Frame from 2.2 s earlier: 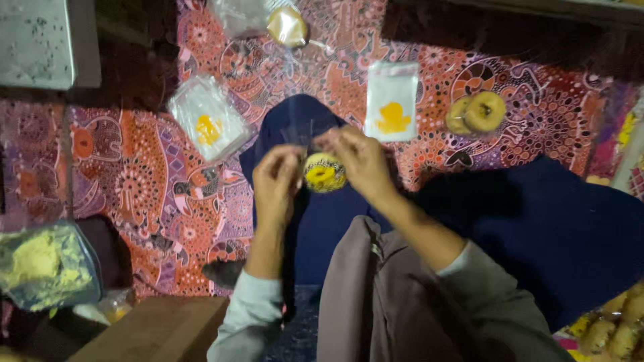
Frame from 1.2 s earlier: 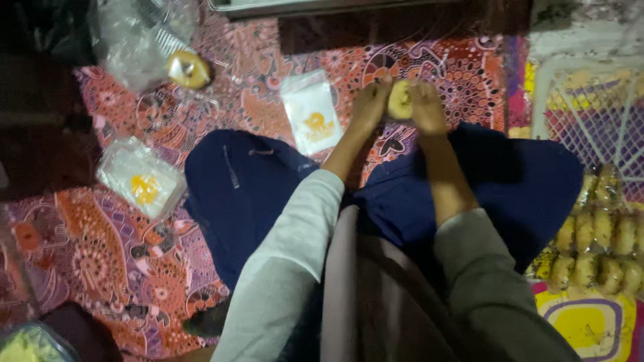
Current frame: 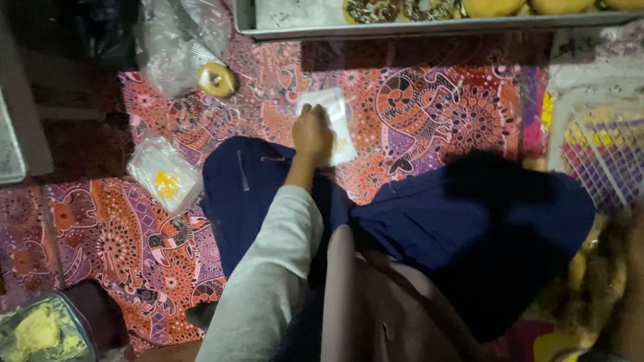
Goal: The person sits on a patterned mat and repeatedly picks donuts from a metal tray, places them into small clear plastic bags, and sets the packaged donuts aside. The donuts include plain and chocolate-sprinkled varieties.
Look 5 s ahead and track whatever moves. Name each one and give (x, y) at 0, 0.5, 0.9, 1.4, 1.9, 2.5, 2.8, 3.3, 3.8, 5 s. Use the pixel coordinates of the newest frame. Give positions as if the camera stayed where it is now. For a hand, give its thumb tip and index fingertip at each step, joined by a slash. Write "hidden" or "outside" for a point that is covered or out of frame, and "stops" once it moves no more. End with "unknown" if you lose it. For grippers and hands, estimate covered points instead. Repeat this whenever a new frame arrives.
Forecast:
clear bag with yellow print: (332, 123) (310, 135) (301, 147) (265, 146) (294, 59) outside outside (249, 23) (281, 17) (246, 80)
sprinkled donut: hidden outside outside outside outside outside outside outside outside (263, 64)
left hand: (323, 117)/(323, 113) (338, 118)/(333, 104) (326, 113)/(325, 105) (325, 108)/(325, 98) (311, 60)/(288, 40) outside (336, 37)/outside (307, 41)/(308, 28) (321, 27)/outside (267, 60)/(292, 30)

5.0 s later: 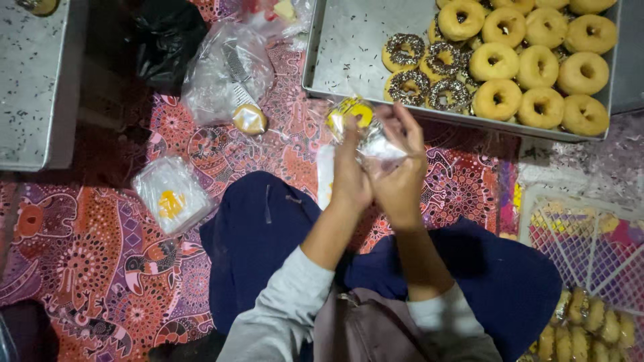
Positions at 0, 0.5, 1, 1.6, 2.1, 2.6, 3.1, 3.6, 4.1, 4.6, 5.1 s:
clear bag with yellow print: (362, 126) (287, 214) (266, 240) (259, 232) (251, 210) (390, 185) (392, 187) (394, 188) stops
sprinkled donut: (349, 121) (286, 225) (265, 245) (257, 249) (251, 208) (391, 185) (397, 190) stops
clear bag with yellow print: hidden (325, 178) (325, 178) (325, 178) (325, 178) (345, 174) (350, 163) (392, 144) (369, 130) (371, 129) (369, 136)
sprinkled donut: (497, 100) (497, 100) (497, 100) (497, 100) (497, 100) (497, 100) (497, 100) (497, 100) (522, 99) (379, 160) (373, 151)
clear bag with yellow print: hidden hidden hidden hidden hidden hidden hidden (352, 138) (327, 122) (327, 112) (325, 113)
left hand: (344, 120)/(356, 105) (278, 212)/(288, 210) (262, 223)/(264, 214) (219, 226)/(244, 216) (239, 231)/(242, 237) (344, 172)/(340, 161) (349, 157)/(344, 138) (377, 152)/(365, 130) (334, 118)/(360, 116) (333, 119)/(351, 99) (347, 124)/(353, 112)
right hand: (367, 158)/(383, 119) (309, 212)/(306, 203) (268, 209)/(257, 193) (283, 229)/(273, 221) (290, 212)/(290, 213) (397, 180)/(398, 172) (362, 158)/(361, 150) (385, 180)/(382, 160) (499, 116)/(544, 91) (387, 184)/(399, 149) (391, 180)/(394, 144)

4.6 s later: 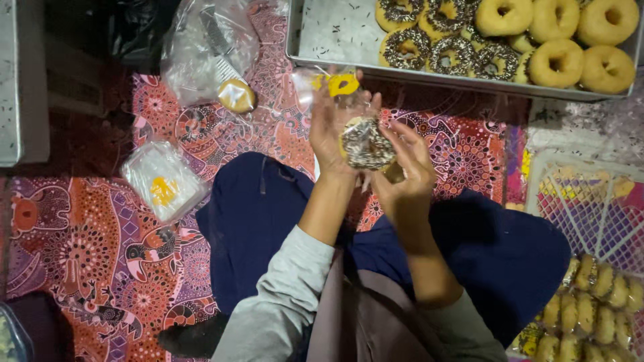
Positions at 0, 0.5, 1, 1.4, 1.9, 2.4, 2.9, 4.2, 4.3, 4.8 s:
clear bag with yellow print: (352, 111) (351, 119) (332, 149) (244, 251) (233, 270) (265, 229) (261, 244) (329, 195) (374, 168) hidden
sprinkled donut: (366, 144) (358, 134) (333, 146) (251, 261) (246, 263) (272, 230) (267, 247) (328, 196) (376, 169) (403, 164)
clear bag with yellow print: (310, 86) (308, 87) (305, 100) (303, 91) stops
clear bag with yellow print: hidden hidden hidden (322, 159) (322, 159) (322, 159) (322, 159) (322, 159) (331, 152) (341, 154)
left hand: (311, 100)/(330, 73) (328, 104)/(335, 88) (363, 205)/(354, 179) (228, 230)/(238, 222) (237, 225)/(245, 218) (219, 236)/(211, 221) (240, 226)/(251, 222) (313, 202)/(307, 202) (331, 165)/(323, 156) (338, 162)/(335, 145)
right hand: (377, 168)/(388, 129) (381, 164)/(381, 125) (357, 173)/(347, 129) (289, 215)/(279, 206) (240, 235)/(220, 225) (280, 241)/(272, 207) (277, 216)/(270, 213) (334, 191)/(347, 169) (388, 164)/(390, 152) (379, 126)/(388, 111)

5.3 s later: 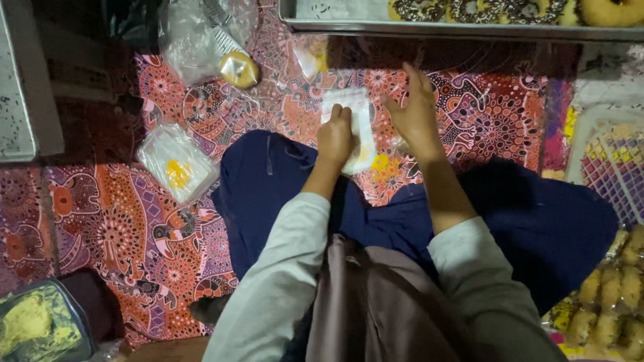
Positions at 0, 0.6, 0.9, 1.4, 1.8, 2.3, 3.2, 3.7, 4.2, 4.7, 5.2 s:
sprinkled donut: (422, 133) (422, 133) (422, 133) (422, 133) (422, 133) (422, 133) (422, 133) (422, 133) (429, 140) (435, 147) (441, 155)
clear bag with yellow print: (352, 129) (364, 125) (357, 94) (277, 67) (285, 82) (273, 206) (282, 191) (255, 179) (433, 133) (411, 132) (412, 161)
sprinkled donut: hidden outside outside outside (297, 100) (269, 228) (277, 206) (249, 183) (433, 134) (411, 133) (417, 163)
left hand: (349, 129)/(350, 116) (365, 111)/(363, 101) (320, 72)/(305, 54) (232, 69)/(249, 51) (258, 92)/(282, 50) (244, 191)/(248, 184) (215, 199)/(218, 180) (243, 206)/(247, 213) (419, 122)/(404, 121) (401, 131)/(405, 123) (402, 156)/(412, 142)
right hand: (384, 95)/(400, 72) (380, 122)/(379, 94) (378, 69)/(386, 61) (353, 46)/outside (301, 123)/(301, 69) (282, 193)/(277, 177) (292, 196)/(280, 175) (294, 181)/(296, 184) (444, 124)/(447, 115) (446, 130)/(439, 121) (490, 152)/(474, 134)

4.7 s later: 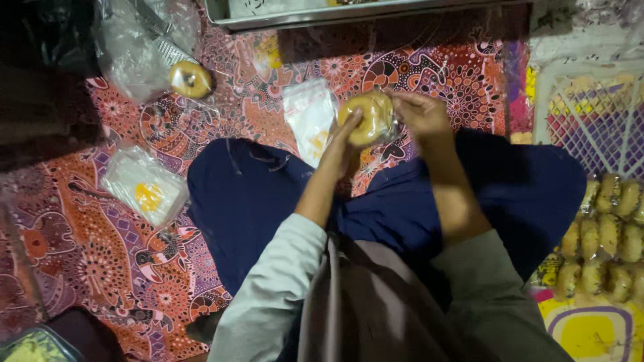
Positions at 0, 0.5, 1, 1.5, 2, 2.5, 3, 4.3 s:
sprinkled donut: (388, 131) (405, 135) (390, 127) hidden hidden hidden hidden hidden
clear bag with yellow print: (367, 118) (371, 145) (352, 138) hidden hidden hidden hidden hidden
sprinkled donut: (365, 118) (370, 145) (353, 138) (607, 131) hidden hidden hidden hidden
clear bag with yellow print: (310, 119) (310, 119) (310, 119) (310, 119) (308, 114) (342, 106) (333, 74) (236, 157)
sprinkled donut: outside outside outside outside outside outside outside (240, 153)
left hand: (356, 117)/(361, 109) (358, 141)/(369, 127) (339, 130)/(363, 119) (385, 136)/(368, 121) (336, 127)/(336, 124) (327, 96)/(318, 74) (313, 43)/(303, 30) (295, 185)/(273, 160)
right hand: (399, 109)/(392, 102) (438, 122)/(422, 109) (467, 94)/(502, 64) (592, 134)/(611, 115) (502, 111)/(531, 80) (355, 116)/(355, 84) (384, 65)/(369, 58) (291, 162)/(277, 135)

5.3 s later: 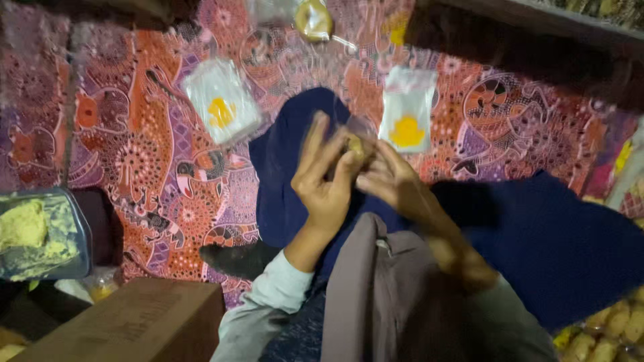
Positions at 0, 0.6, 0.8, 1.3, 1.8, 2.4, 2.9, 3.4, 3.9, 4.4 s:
clear bag with yellow print: (357, 144) (362, 162) (351, 154) (334, 136) (459, 124) hidden hidden hidden hidden (515, 130)
sprinkled donut: (355, 149) (360, 168) (353, 157) (339, 133) (462, 123) (520, 131) stops
clear bag with yellow print: (408, 110) (408, 110) (408, 110) (408, 110) (418, 107) (444, 96) (521, 60) (552, 52) (535, 31) (543, 47)
left hand: (332, 157)/(324, 139) (344, 148)/(344, 151) (327, 144)/(332, 141) (302, 147)/(311, 153) (420, 112)/(418, 100) (435, 83)/(433, 60) (532, 114)/(533, 110) (545, 75)/(546, 44) (523, 76)/(496, 51) (525, 3)/(525, 3)
right hand: (360, 177)/(359, 141) (384, 157)/(380, 134) (375, 158)/(376, 144) (363, 149)/(363, 153) (470, 112)/(469, 106) (460, 97)/(466, 81) (524, 95)/(535, 70) (544, 86)/(548, 52) (543, 76)/(566, 42) outside

